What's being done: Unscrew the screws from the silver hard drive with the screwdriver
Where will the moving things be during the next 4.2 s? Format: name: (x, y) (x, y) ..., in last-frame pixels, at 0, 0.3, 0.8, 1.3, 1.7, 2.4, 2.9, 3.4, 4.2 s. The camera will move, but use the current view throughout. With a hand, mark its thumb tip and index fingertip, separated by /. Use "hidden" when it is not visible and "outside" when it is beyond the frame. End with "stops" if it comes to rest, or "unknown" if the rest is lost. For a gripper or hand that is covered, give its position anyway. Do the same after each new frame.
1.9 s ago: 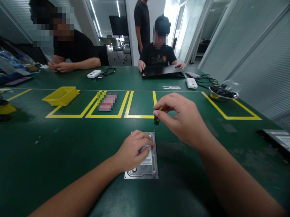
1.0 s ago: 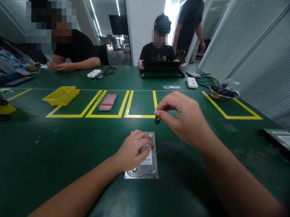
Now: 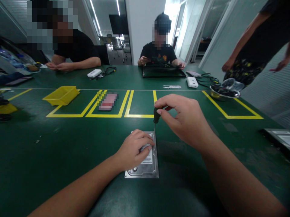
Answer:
right hand: (161, 110)/(155, 107) (159, 111)/(153, 109) (158, 111)/(155, 111) (161, 112)/(154, 112) (161, 113)/(153, 113) (159, 113)/(153, 113) (161, 113)/(154, 111) stops

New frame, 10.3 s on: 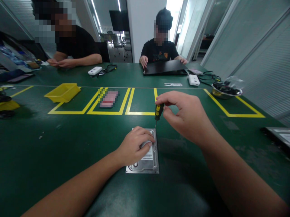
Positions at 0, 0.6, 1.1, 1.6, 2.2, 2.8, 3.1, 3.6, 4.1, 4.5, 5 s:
right hand: (167, 108)/(156, 105) (164, 109)/(154, 102) (158, 108)/(156, 103) (151, 109)/(162, 110) (161, 106)/(154, 101) (160, 105)/(156, 105) (164, 105)/(155, 103) (164, 106)/(157, 104) (163, 106)/(157, 103) (159, 107)/(159, 107) (163, 106)/(157, 103)

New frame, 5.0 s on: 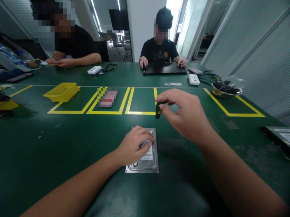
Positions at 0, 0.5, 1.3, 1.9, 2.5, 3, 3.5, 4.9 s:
right hand: (163, 106)/(157, 103) (161, 106)/(159, 105) (166, 107)/(156, 105) (168, 107)/(157, 105) (165, 108)/(154, 102) (166, 107)/(154, 102) (171, 107)/(158, 108) (157, 109)/(154, 105)

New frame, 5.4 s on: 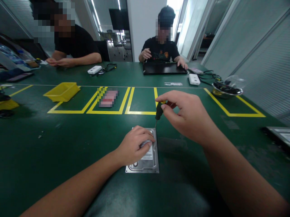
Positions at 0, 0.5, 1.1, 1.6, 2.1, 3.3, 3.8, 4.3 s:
right hand: (164, 106)/(156, 102) (162, 106)/(157, 105) (170, 106)/(156, 104) (164, 106)/(154, 101) (159, 108)/(158, 103) (165, 107)/(153, 103) (167, 108)/(154, 104) (169, 108)/(154, 106)

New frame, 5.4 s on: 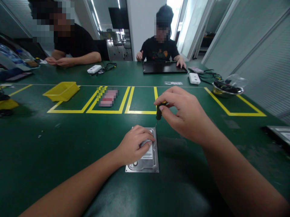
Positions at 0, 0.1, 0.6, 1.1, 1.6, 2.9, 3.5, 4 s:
right hand: (164, 107)/(155, 106) (164, 107)/(155, 106) (163, 107)/(154, 105) (165, 107)/(154, 101) (163, 107)/(154, 100) (156, 106)/(158, 104) (159, 108)/(154, 100) (163, 109)/(152, 100)

